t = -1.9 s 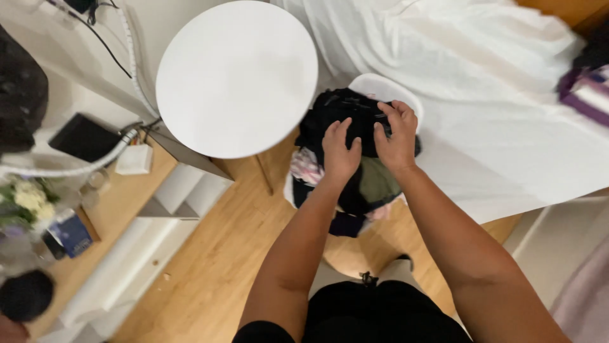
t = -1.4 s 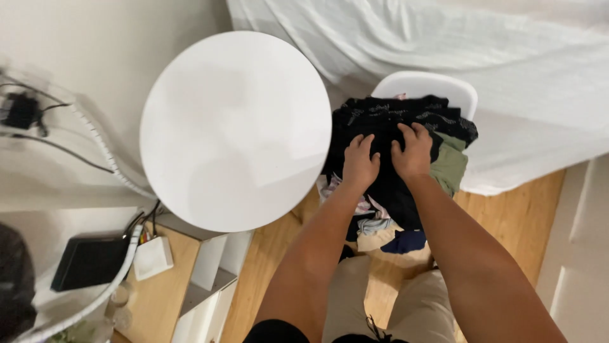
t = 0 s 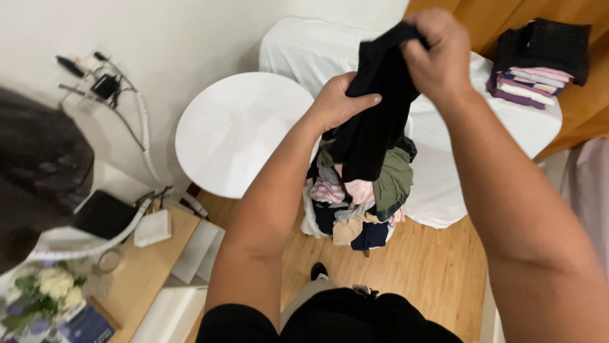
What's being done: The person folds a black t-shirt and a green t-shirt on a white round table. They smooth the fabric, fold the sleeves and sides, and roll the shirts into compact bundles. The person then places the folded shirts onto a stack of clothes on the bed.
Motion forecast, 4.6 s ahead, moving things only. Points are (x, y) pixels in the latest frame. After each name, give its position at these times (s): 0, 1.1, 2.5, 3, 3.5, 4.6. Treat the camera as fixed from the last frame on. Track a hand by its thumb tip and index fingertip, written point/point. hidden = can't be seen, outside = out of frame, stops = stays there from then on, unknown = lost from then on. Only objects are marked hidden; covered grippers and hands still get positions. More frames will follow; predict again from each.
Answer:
black t-shirt: (377, 103) (263, 95) (264, 94) (273, 110) (269, 114) (264, 102)
left hand: (378, 99)/(375, 84) (191, 58)/(187, 45) (212, 113)/(205, 104) (224, 141)/(225, 133) (233, 106)/(230, 100) (230, 121)/(217, 107)
right hand: (414, 42)/(410, 32) (291, 24)/(301, 22) (262, 103)/(268, 95) (279, 140)/(280, 124) (279, 101)/(284, 86) (259, 119)/(265, 99)

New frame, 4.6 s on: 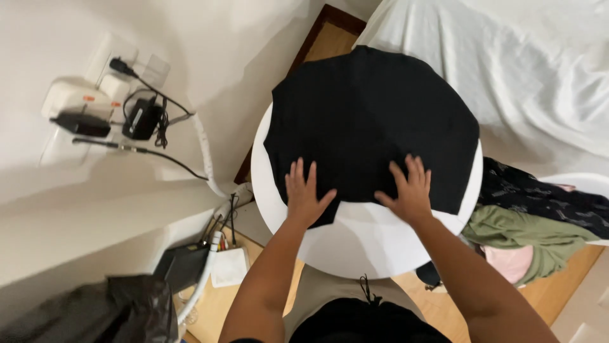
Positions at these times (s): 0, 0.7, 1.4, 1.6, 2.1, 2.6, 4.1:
black t-shirt: (369, 129) (370, 165) (365, 143) (363, 144) (375, 149) (372, 162) (380, 170)
left hand: (333, 192)/(313, 162) (309, 256)/(318, 242) (296, 156)/(285, 137) (316, 165)/(312, 157) (333, 199)/(318, 177) (325, 195)/(312, 179) (306, 194)/(295, 183)
right hand: (379, 193)/(394, 160) (437, 229)/(432, 224) (455, 150)/(453, 143) (408, 155)/(402, 142) (399, 177)/(417, 153) (411, 181)/(423, 163) (346, 188)/(345, 174)

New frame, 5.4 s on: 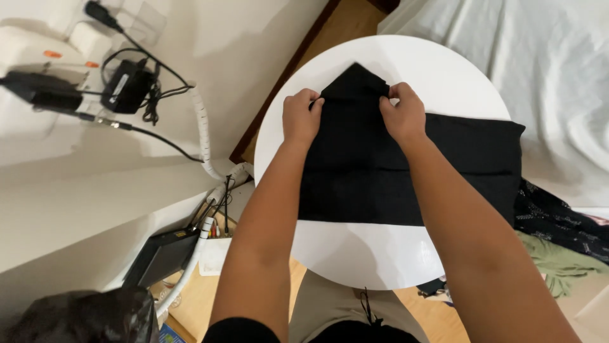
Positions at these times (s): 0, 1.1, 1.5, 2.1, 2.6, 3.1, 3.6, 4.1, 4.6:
black t-shirt: (395, 167) (397, 193) (408, 189) (416, 192) (396, 196) (380, 193) (381, 195) (401, 157) (411, 147)
left hand: (319, 102)/(317, 102) (392, 198)/(396, 188) (445, 179)/(440, 167) (437, 199)/(444, 191) (406, 218)/(410, 211) (310, 202)/(305, 199) (346, 203)/(332, 185) (421, 163)/(406, 140) (402, 236)/(391, 220)
right hand: (383, 99)/(389, 97) (440, 180)/(438, 172) (514, 129)/(505, 113) (553, 189)/(550, 183) (478, 214)/(474, 199) (344, 213)/(345, 205) (387, 181)/(390, 176) (419, 227)/(429, 212) (396, 234)/(401, 221)

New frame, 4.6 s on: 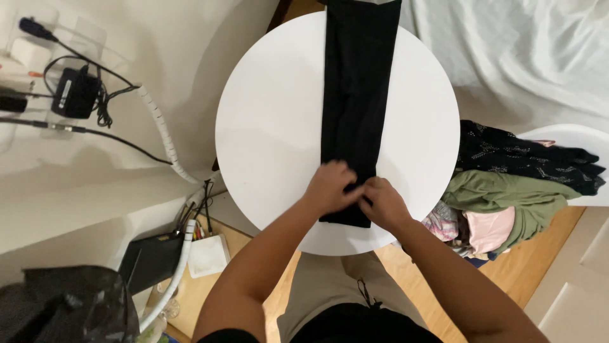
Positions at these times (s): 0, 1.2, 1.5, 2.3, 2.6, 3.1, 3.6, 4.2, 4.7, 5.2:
black t-shirt: (356, 110) (346, 143) (349, 127) (345, 135) (341, 154) (339, 132) (337, 134) (339, 165) (375, 227) (401, 322)
left hand: (362, 193)/(351, 181) (321, 135)/(336, 124) (331, 89)/(316, 72) (336, 189)/(343, 175) (332, 163)/(343, 166) (321, 138)/(321, 136) (318, 135)/(310, 137) (312, 169)/(303, 165) (357, 237)/(357, 218) (388, 327)/(365, 280)
right hand: (361, 195)/(364, 183) (377, 153)/(374, 151) (369, 89)/(373, 82) (359, 194)/(356, 171) (365, 194)/(358, 181) (356, 117)/(358, 114) (356, 122)/(379, 109) (346, 184)/(351, 165) (396, 237)/(384, 227) (434, 340)/(457, 304)

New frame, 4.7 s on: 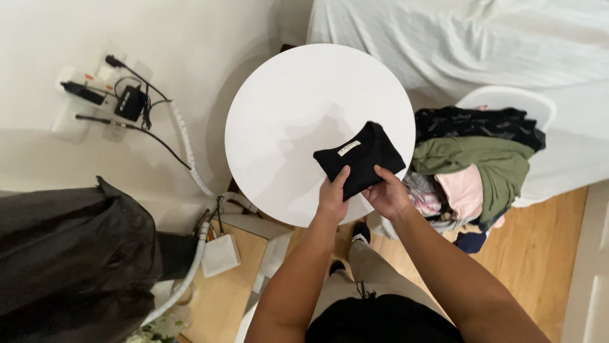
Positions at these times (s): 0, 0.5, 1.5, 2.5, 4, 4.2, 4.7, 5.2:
black t-shirt: (360, 162) (378, 212) outside outside outside outside outside outside
left hand: (345, 168)/(346, 162) (375, 222)/(355, 198) outside outside outside outside outside outside
right hand: (377, 166)/(368, 163) (418, 236)/(436, 212) outside outside outside outside outside outside

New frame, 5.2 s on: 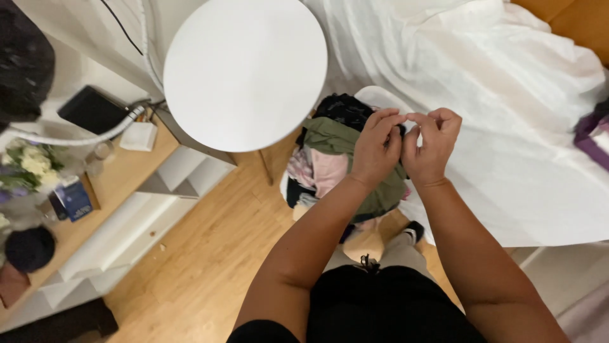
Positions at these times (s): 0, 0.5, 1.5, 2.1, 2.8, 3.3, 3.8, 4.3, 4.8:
green shirt with plaid hem: (344, 143) (344, 143) (344, 143) (356, 127) (342, 117) (308, 129) (185, 44) (132, 51) outside
left hand: (395, 129)/(403, 117) (316, 178)/(319, 168) (312, 128)/(314, 119) (313, 117)/(314, 113) (312, 121)/(313, 118) (268, 17)/(276, 31) outside outside outside
right hand: (418, 129)/(411, 117) (330, 176)/(326, 167) (318, 125)/(317, 116) (317, 112)/(326, 101) (365, 106)/(368, 108) (401, 14)/(419, 14) outside outside outside

